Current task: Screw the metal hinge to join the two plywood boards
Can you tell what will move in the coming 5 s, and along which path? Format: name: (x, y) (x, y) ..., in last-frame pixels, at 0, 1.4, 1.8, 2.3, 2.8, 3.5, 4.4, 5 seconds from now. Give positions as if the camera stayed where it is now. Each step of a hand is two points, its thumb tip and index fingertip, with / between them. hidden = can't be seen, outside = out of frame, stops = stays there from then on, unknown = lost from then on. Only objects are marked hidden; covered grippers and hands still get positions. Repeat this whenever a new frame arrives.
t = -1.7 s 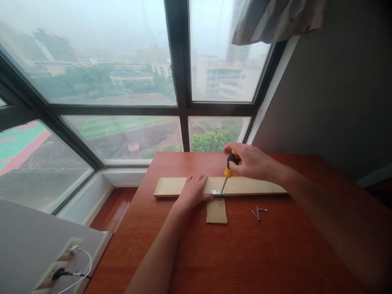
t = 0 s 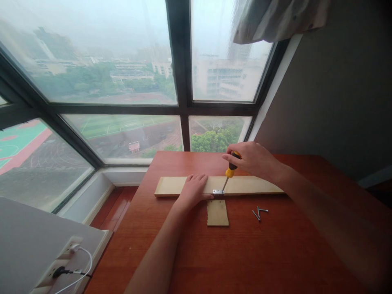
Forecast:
right hand: (225, 156)/(230, 160) (229, 163)/(224, 154) (233, 162)/(224, 151) (230, 160)/(227, 151) (230, 160)/(228, 152) (232, 163)/(226, 151) (234, 167)/(224, 154) (229, 163)/(227, 153)

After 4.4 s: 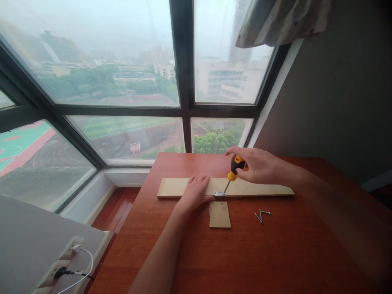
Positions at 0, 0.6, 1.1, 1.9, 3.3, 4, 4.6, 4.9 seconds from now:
right hand: (236, 169)/(226, 156) (231, 164)/(229, 155) (235, 169)/(229, 158) (235, 166)/(227, 158) (231, 160)/(232, 162) (236, 165)/(228, 155) (231, 160)/(232, 160) (236, 165)/(227, 154)

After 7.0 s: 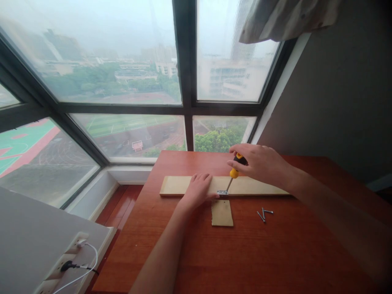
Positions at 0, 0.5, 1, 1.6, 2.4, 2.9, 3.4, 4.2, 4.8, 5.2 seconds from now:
yellow and black screwdriver: (234, 172) (235, 171) (258, 166) (261, 176) (262, 178) (260, 182) stops
left hand: (219, 197)/(215, 179) (225, 193)/(228, 192) (226, 192)/(227, 193) (227, 193)/(224, 192) (228, 191)/(229, 192) (226, 190)/(230, 191) (230, 189)/(230, 190) (228, 191)/(230, 190) (226, 191)/(231, 191) (222, 188)/(227, 187)
right hand: (232, 161)/(231, 154) (245, 163)/(232, 155) (272, 156)/(273, 155) (275, 166)/(276, 168) (279, 172)/(279, 174) (278, 177)/(278, 180) stops

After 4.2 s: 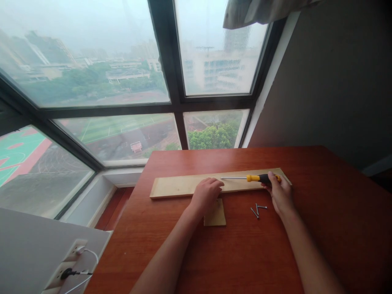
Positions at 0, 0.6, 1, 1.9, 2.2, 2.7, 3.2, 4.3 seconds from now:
metal hinge: hidden hidden (220, 190) (223, 187) (227, 187) (224, 186) (226, 184) (234, 207)
single silver screw: hidden hidden (218, 186) (213, 182) (221, 187) (236, 197) (254, 209) (254, 209)
left hand: (221, 189)/(223, 188) (219, 189)/(224, 189) (215, 186)/(220, 185) (214, 184)/(216, 179) (226, 192)/(229, 190) (259, 210)/(257, 211) (227, 193)/(230, 192) (230, 201)/(234, 201)

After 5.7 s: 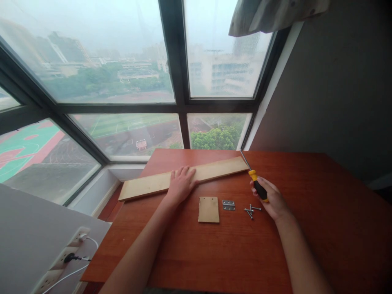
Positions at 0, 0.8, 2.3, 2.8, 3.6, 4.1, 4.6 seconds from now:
yellow and black screwdriver: (254, 176) (253, 176) (255, 175) (255, 175) (253, 176) (241, 179) (230, 182)
long plywood board: (187, 177) (165, 177) stops
small square plywood board: (209, 210) (209, 210) (209, 210) (209, 210) (182, 205) (146, 210) (147, 209)
left hand: (197, 180)/(196, 172) (208, 189)/(210, 182) (260, 206)/(259, 201) (258, 205)/(257, 201) (213, 192)/(212, 193) (180, 186)/(180, 190) (189, 187)/(190, 186)
right hand: (258, 179)/(254, 179) (258, 179)/(254, 179) (260, 179)/(256, 180) (259, 179)/(255, 180) (257, 179)/(254, 179) (245, 183)/(242, 182) (232, 186)/(230, 182)

